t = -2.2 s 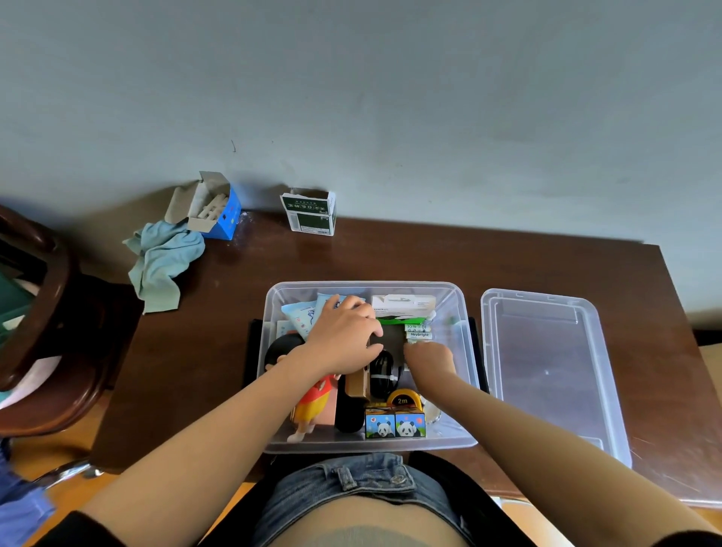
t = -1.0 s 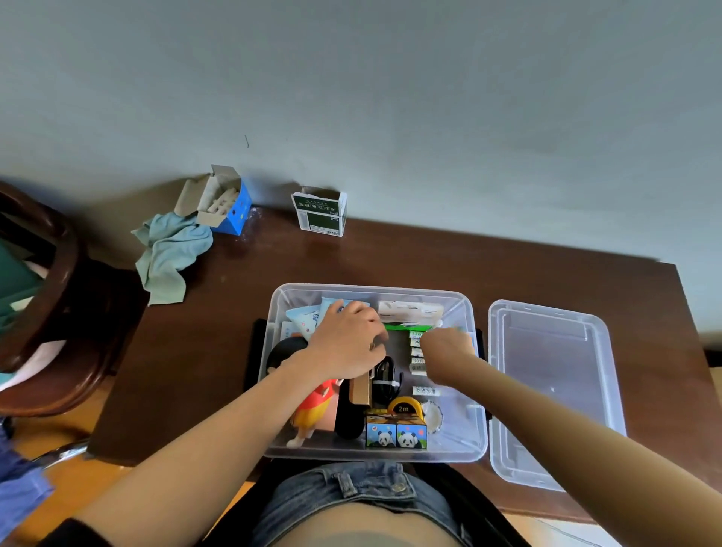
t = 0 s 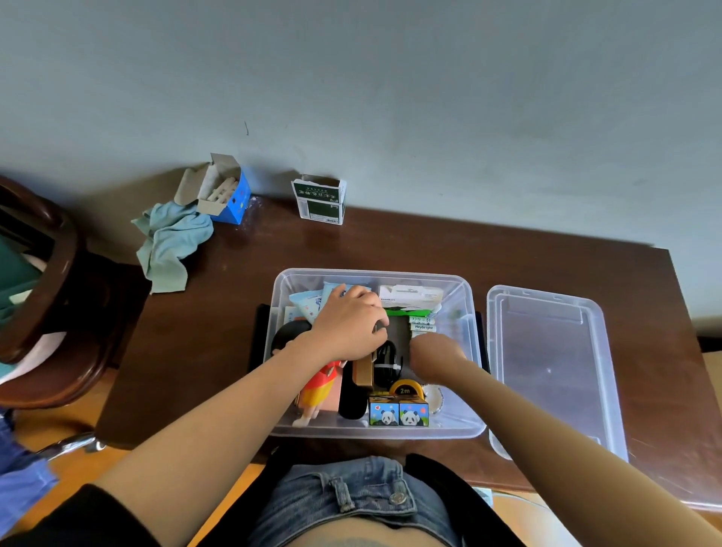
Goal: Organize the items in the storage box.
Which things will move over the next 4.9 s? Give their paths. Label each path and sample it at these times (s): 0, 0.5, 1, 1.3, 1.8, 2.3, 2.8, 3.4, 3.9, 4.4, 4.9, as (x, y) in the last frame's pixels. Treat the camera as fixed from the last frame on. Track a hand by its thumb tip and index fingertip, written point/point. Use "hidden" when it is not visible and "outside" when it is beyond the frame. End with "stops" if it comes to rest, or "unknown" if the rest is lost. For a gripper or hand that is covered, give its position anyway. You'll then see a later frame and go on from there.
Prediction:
wooden picture frame: (363, 371) (363, 371) (363, 371) (363, 371) (363, 371) (369, 352) (399, 347) (398, 318) (385, 299) (390, 329) (398, 407)
panda-print box: (398, 413) (398, 413) (398, 413) (398, 413) (398, 413) (398, 413) (398, 413) (408, 423) (407, 396) (414, 386) (423, 370)
light blue tissue packet: (335, 291) (335, 290) (338, 291) (337, 291) (348, 312) (340, 291) hidden hidden hidden hidden (356, 296)
light blue tissue packet: (307, 303) (309, 305) (307, 309) (306, 309) (323, 314) (341, 318) (330, 315) stops
left hand: (386, 323)/(389, 324) (386, 323)/(389, 325) (386, 327)/(387, 324) (387, 328)/(390, 323) (359, 343)/(354, 297) (314, 283)/(322, 279) (381, 327)/(400, 293) (385, 305)/(376, 297) (365, 285)/(360, 274) (366, 320)/(365, 302) (364, 393)/(383, 383)
right hand: (416, 359)/(421, 361) (394, 383)/(416, 387) (414, 384)/(418, 379) (416, 359)/(412, 362) (413, 342)/(404, 343) (356, 361)/(370, 332) (403, 337)/(409, 330) (403, 423)/(398, 387) (403, 384)/(396, 359) (433, 324)/(425, 306) (434, 375)/(423, 373)

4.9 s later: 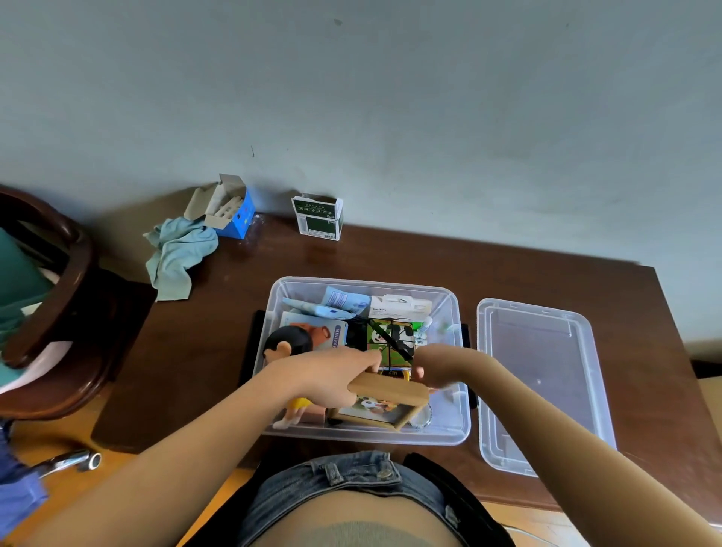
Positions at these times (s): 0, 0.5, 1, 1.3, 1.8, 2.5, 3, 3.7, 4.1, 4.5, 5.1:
cartoon boy doll in red shirt and yellow shorts: (290, 352) (290, 352) (290, 352) (290, 352) (290, 352) (290, 352) (290, 352) (290, 352) (290, 352) (290, 352) (302, 366)
wooden picture frame: (381, 399) (379, 414) (378, 413) (383, 412) (362, 358) (362, 317) (374, 375) (404, 415) (407, 422) stops
round tin with yellow label: (421, 416) (416, 399) (414, 393) (368, 350) (371, 346) (375, 339) stops
yellow Carmex tube with red cap: (370, 394) (370, 394) (370, 394) (370, 394) (370, 394) (401, 350) (418, 326) (378, 338) (377, 347) stops
small dark bottle with white collar: (356, 412) (356, 412) (356, 412) (356, 412) (356, 412) (353, 408) (417, 348) (362, 373) stops
left hand: (352, 391)/(370, 381) (344, 417)/(368, 397) (342, 409)/(362, 397) (346, 404)/(362, 395) (330, 356)/(341, 342) (314, 327)/(322, 307) (334, 363)/(350, 348) (375, 420)/(383, 402) (391, 422)/(391, 408) (368, 415)/(377, 397) (326, 367)/(316, 325)
right hand: (422, 380)/(413, 379) (423, 408)/(417, 399) (406, 396)/(414, 395) (373, 328)/(375, 332) (390, 408)/(403, 408) (348, 417)/(369, 405) (400, 346)/(419, 350) (393, 342)/(397, 344) (426, 366)/(425, 373) (426, 394)/(413, 408) (382, 364)/(384, 375)

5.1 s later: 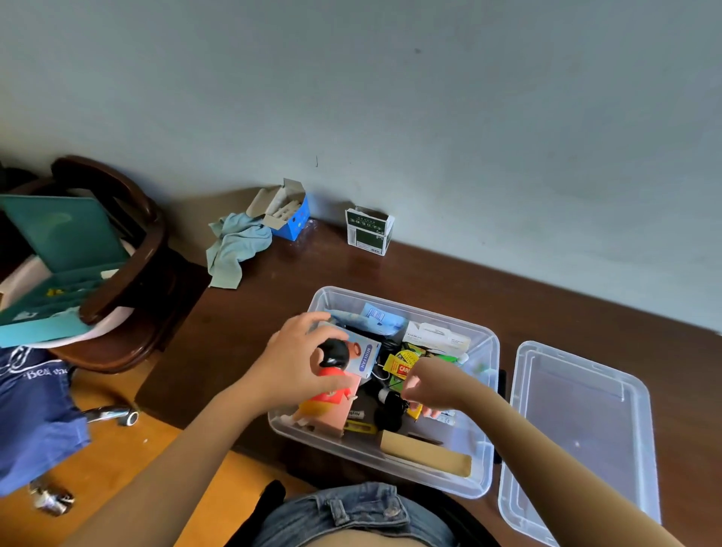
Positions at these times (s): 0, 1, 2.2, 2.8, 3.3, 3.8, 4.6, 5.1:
cartoon boy doll in red shirt and yellow shorts: (329, 378) (328, 379) (336, 385) (352, 370) (413, 413) (427, 420) stops
yellow Carmex tube with red cap: (400, 369) (400, 369) (410, 388) (406, 388) hidden hidden (407, 386) (407, 386)
light blue box with orange picture: (354, 352) (354, 352) (354, 352) (354, 352) (354, 352) (341, 349) (401, 338) (438, 348)
left hand: (351, 381)/(349, 338) (345, 390)/(341, 333) (348, 399)/(342, 330) (367, 378)/(370, 324) (419, 403)/(414, 384) (312, 364)/(320, 365) (340, 378)/(352, 356) (334, 427)/(365, 364)
right hand: (407, 389)/(407, 401) (353, 413)/(355, 401) (428, 411)/(444, 423) (415, 372)/(424, 372) (415, 375)/(419, 388) (359, 364)/(371, 334) (422, 333)/(431, 338) (461, 337)/(467, 347)

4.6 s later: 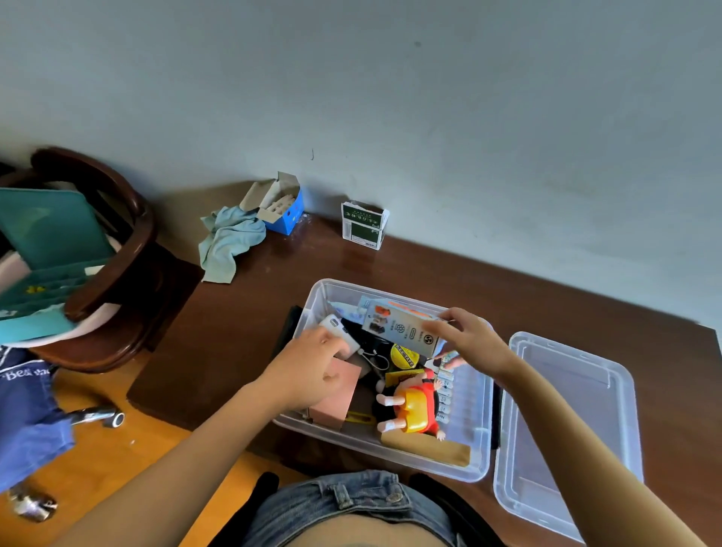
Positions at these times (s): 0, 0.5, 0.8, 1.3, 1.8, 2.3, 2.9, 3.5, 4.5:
light blue box with orange picture: (402, 327) (438, 336) (437, 337) (405, 342) (395, 358) (395, 358) (395, 358) (395, 358) (415, 369)
pink box with gold clasp: (335, 392) (345, 391) (361, 392) (358, 404) (357, 404) (354, 410) stops
bunch of white batteries: hidden hidden hidden (321, 354) (321, 354) (314, 376) (314, 372) (315, 368) (465, 355)
left hand: (340, 369)/(351, 348) (333, 418)/(363, 355) (358, 418)/(376, 350) (362, 422)/(369, 361) (354, 404)/(331, 395) (287, 362)/(281, 357) (286, 365)/(288, 366) (289, 365)/(288, 352) (409, 387)/(432, 349)
right hand: (421, 322)/(429, 328) (459, 326)/(464, 336) (462, 326)/(463, 332) (428, 332)/(434, 331) (390, 333)/(386, 325) (329, 360)/(328, 362) (318, 372)/(319, 374) (314, 364)/(323, 374) (455, 345)/(452, 356)

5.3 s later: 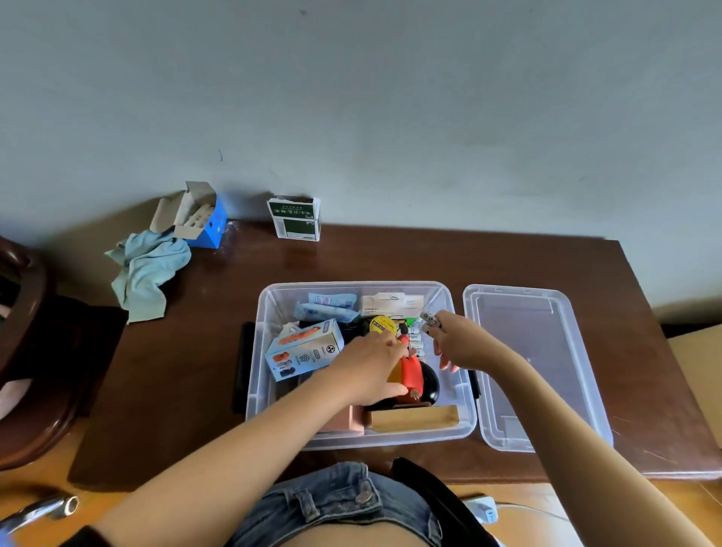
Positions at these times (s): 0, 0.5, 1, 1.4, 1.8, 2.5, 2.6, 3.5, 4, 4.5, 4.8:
cartoon boy doll in red shirt and yellow shorts: (410, 378) (403, 356) (349, 312) (347, 314) (346, 314) (319, 297) (316, 301) (331, 308) stops
bunch of white batteries: (430, 321) (420, 351) (410, 378) (407, 382) (408, 386) hidden hidden hidden hidden hidden hidden
bunch of black batteries: (282, 411) (282, 411) (282, 411) (282, 411) (282, 411) (282, 411) (282, 411) hidden hidden (295, 427) (338, 399)
left hand: (408, 381)/(410, 347) (397, 368)/(411, 334) (359, 328)/(346, 291) (347, 328)/(336, 290) (344, 327)/(335, 288) (313, 317)/(304, 274) (308, 319)/(299, 278) (312, 332)/(305, 292) stops
right hand: (431, 340)/(433, 340) (440, 327)/(439, 332) (428, 379)/(425, 377) (432, 383)/(430, 384) (417, 386)/(416, 375) (317, 362)/(313, 369) (281, 379)/(276, 386) (282, 419)/(279, 407) unknown

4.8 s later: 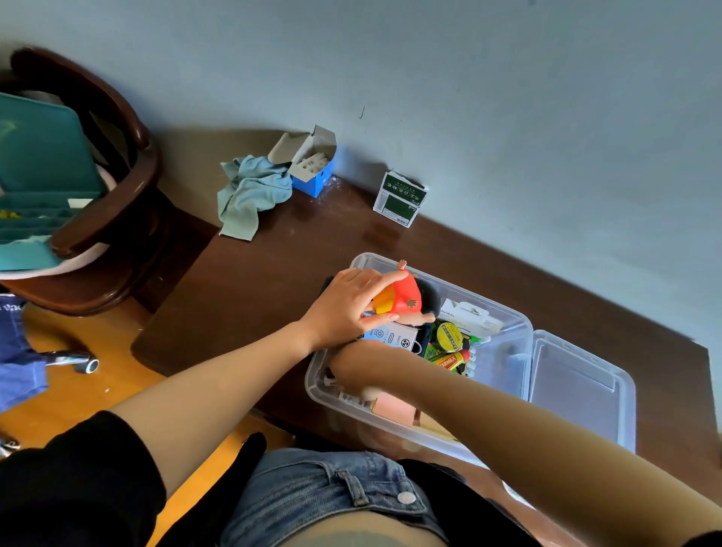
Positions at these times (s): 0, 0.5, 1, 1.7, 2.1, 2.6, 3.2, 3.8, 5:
bunch of black batteries: (390, 384) (472, 372) (450, 395) (445, 410) (444, 402) (436, 405) (446, 395) (450, 397) hidden
left hand: (395, 312)/(401, 271) (415, 313)/(407, 273) (412, 308)/(401, 276) (413, 307)/(398, 276) (412, 307)/(398, 276) (412, 306)/(397, 275) (412, 308)/(398, 276) (413, 307)/(398, 276) (397, 307)/(401, 275)
right hand: (349, 379)/(344, 374) (469, 376)/(474, 383) (477, 409)/(465, 404) (465, 397)/(457, 398) (450, 403)/(432, 394) (454, 399)/(426, 396) (455, 403)/(442, 396) (475, 399)/(464, 398) (343, 379)/(336, 368)

